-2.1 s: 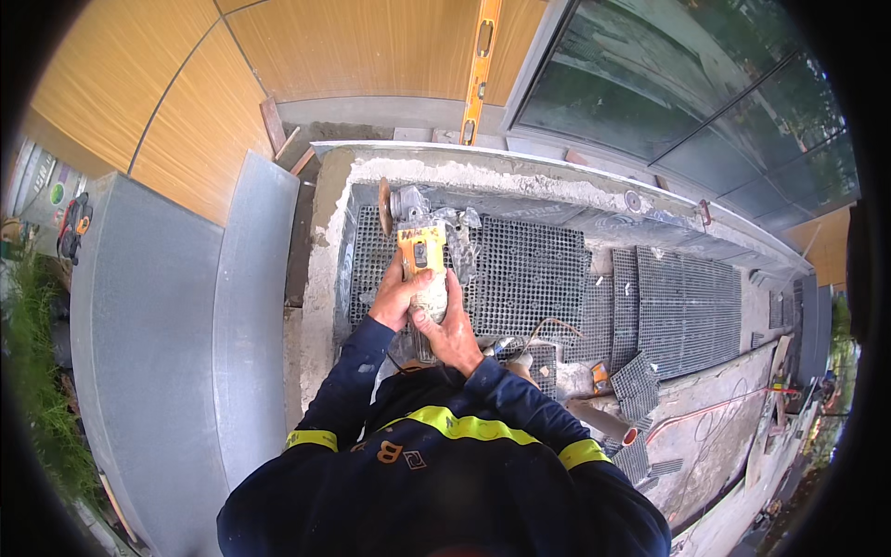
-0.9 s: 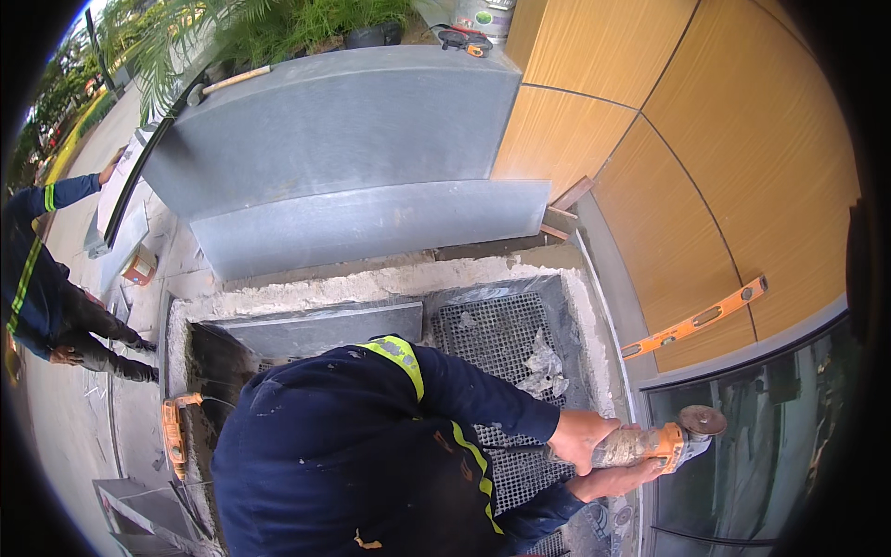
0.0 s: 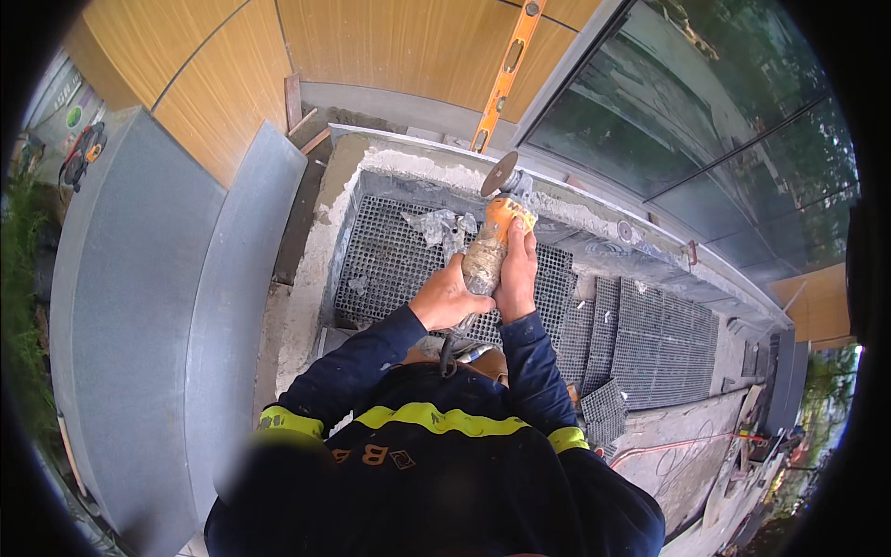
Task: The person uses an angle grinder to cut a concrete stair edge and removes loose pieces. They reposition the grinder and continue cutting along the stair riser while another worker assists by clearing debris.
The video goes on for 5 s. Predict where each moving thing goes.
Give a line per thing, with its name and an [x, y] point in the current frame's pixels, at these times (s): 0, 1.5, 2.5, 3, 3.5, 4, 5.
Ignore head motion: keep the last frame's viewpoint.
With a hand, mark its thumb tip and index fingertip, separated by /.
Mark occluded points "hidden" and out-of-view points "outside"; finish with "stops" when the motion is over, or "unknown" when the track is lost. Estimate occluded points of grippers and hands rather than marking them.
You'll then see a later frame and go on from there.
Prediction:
orange angle grinder: [491, 244] [567, 274] [570, 260] [571, 257] [571, 255] stops
left hand: [490, 304]/[467, 263] [490, 194]/[498, 191] [579, 254]/[584, 251] [576, 258]/[576, 251] [573, 255]/[573, 247] [573, 257]/[573, 247] [578, 248]/[577, 245]
right hand: [519, 221]/[512, 214] [592, 274]/[579, 263] [583, 263]/[578, 269] [588, 254]/[591, 264] [588, 249]/[591, 258] [586, 248]/[592, 256] [582, 252]/[585, 252]

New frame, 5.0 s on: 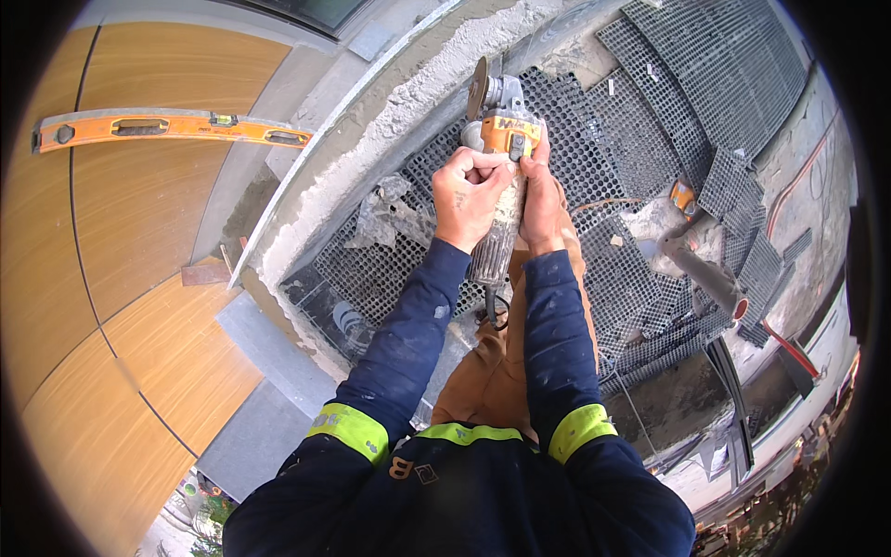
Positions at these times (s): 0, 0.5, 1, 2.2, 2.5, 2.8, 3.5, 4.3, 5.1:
orange angle grinder: [504, 178] [507, 178] [479, 238] [341, 362] [350, 375] [348, 389] [320, 420] [304, 410] [247, 403]
left hand: [511, 167]/[504, 161] [512, 166]/[509, 154] [411, 331]/[404, 317] [469, 403]/[467, 400] [460, 397]/[459, 395] [461, 396]/[459, 392] [385, 411]/[386, 404] [347, 437]/[328, 426] [260, 435]/[274, 436]
right hand: [527, 159]/[538, 123] [509, 165]/[532, 127] [479, 203]/[447, 199] [312, 356]/[319, 354] [318, 365]/[330, 370] [318, 381]/[326, 378] [295, 420]/[293, 402] [304, 427]/[304, 405] [243, 415]/[251, 401]

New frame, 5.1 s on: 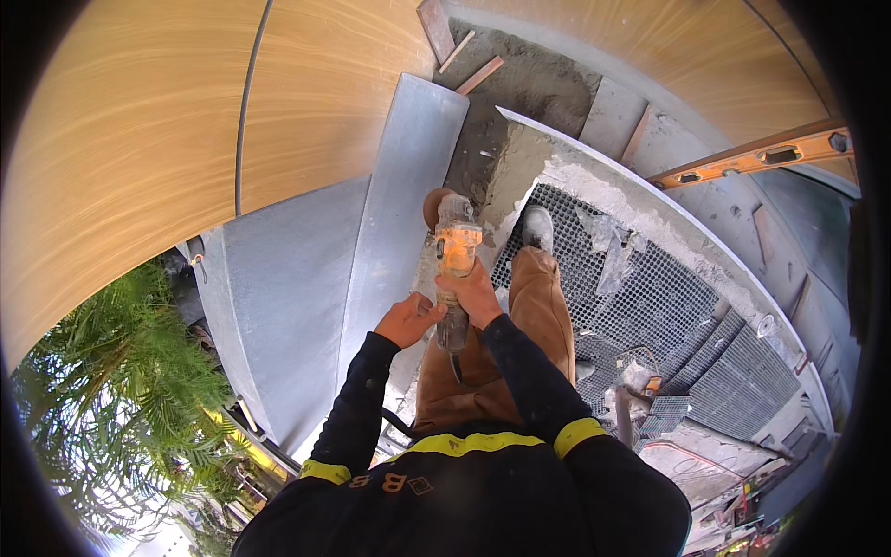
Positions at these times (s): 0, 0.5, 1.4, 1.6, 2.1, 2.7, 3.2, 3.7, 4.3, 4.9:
orange angle grinder: [455, 265] [430, 233] [457, 181] [463, 174] [461, 173] [463, 175] [465, 174] [466, 173] stops
left hand: [446, 314]/[427, 308] [452, 229]/[407, 217] [475, 161]/[463, 153] [482, 157]/[472, 144] [478, 159]/[467, 144] [478, 160]/[468, 145] [482, 160]/[469, 146] [484, 157]/[470, 144] stops
right hand: [439, 274]/[449, 259] [411, 262]/[443, 238] [436, 198]/[462, 194] [444, 187]/[468, 185] [442, 186]/[465, 186] [442, 187]/[467, 184] [444, 186]/[469, 183] [447, 184]/[473, 183] [452, 180]/[473, 181] [453, 180]/[474, 179]

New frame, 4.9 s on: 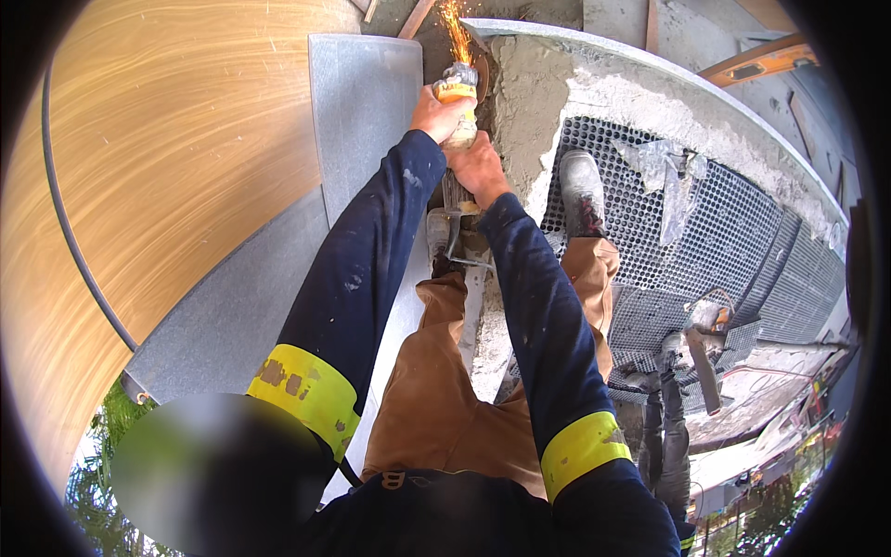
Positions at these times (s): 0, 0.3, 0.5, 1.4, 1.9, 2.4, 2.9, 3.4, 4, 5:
orange angle grinder: [458, 130] [460, 131] [458, 130] [460, 130] [461, 132] [460, 129] [459, 130] [462, 136] [461, 132] [423, 255]
left hand: [474, 100]/[445, 95] [473, 101]/[445, 95] [472, 99]/[444, 94] [471, 102]/[444, 93] [471, 104]/[444, 96] [472, 102]/[444, 94] [473, 103]/[445, 97] [472, 110]/[444, 100] [472, 104]/[444, 98] [399, 230]/[368, 197]
right hand: [440, 154]/[469, 144] [440, 155]/[470, 145] [438, 155]/[469, 145] [439, 154]/[471, 145] [438, 159]/[474, 144] [440, 154]/[473, 142] [441, 157]/[473, 145] [441, 164]/[473, 151] [442, 159]/[474, 145] [410, 309]/[448, 249]

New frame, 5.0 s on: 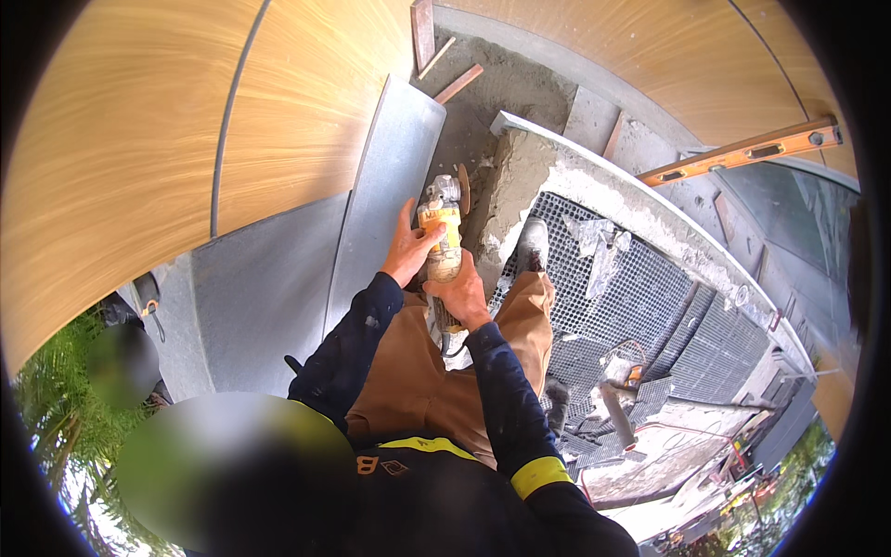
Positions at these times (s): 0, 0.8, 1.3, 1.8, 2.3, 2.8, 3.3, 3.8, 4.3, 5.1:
orange angle grinder: [444, 248] [547, 210] [527, 216] [476, 269] [472, 283] [422, 304] [383, 324] [383, 337] [451, 352] [500, 386]
left hand: [439, 225]/[412, 202] [301, 460]/[275, 462] [245, 368]/[212, 390] [257, 389]/[217, 391] [248, 411]/[213, 400] [236, 420]/[205, 398] [230, 407]/[212, 394] [281, 400]/[272, 387] [446, 404]/[459, 388] [474, 411]/[479, 403]
right hand: [428, 282]/[457, 250] [547, 240]/[542, 215] [539, 241]/[537, 226] [480, 286]/[479, 277] [466, 306]/[466, 288] [406, 329]/[425, 310] [364, 344]/[392, 330] [367, 355]/[392, 342] [443, 365]/[448, 342] [499, 396]/[500, 381]

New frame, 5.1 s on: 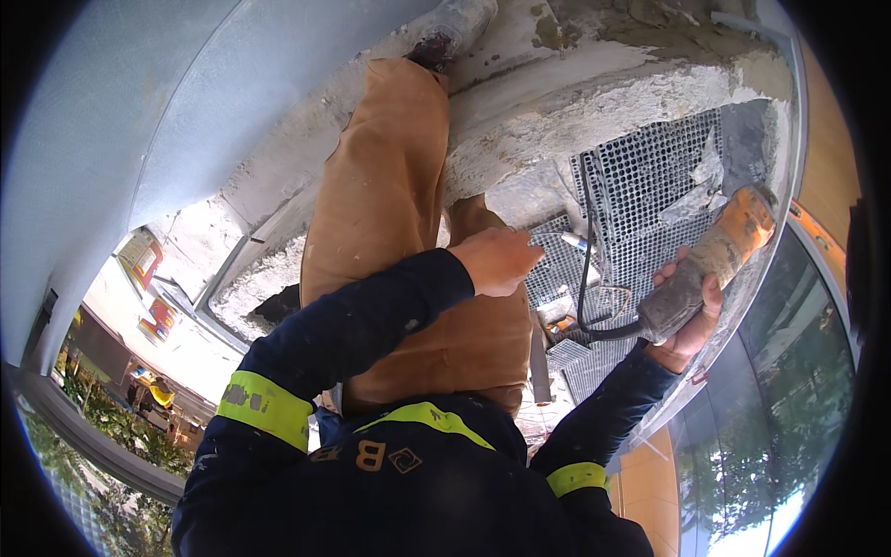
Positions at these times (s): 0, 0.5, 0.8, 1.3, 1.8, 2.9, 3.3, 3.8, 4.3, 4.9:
orange angle grinder: [714, 260] [722, 223] [700, 187] [531, 46] [501, 10] [482, 9] [483, 15] [473, 25] [464, 37] [412, 98]
left hand: [513, 269]/[529, 257] [525, 269]/[550, 252] [520, 253]/[534, 240] [453, 9]/outside outside/[504, 5] outside/[497, 1] outside/[503, 7] outside/[498, 15] outside/[489, 22] [385, 18]/[450, 46]
right hand: [715, 277]/[689, 249] [735, 247]/[709, 195] [722, 205]/[685, 159] [503, 42]/[522, 47] [468, 19]/[499, 31] [471, 51]/[524, 29] [477, 60]/[528, 34] [444, 71]/[519, 41] [446, 83]/[508, 51] [501, 213]/[518, 177]

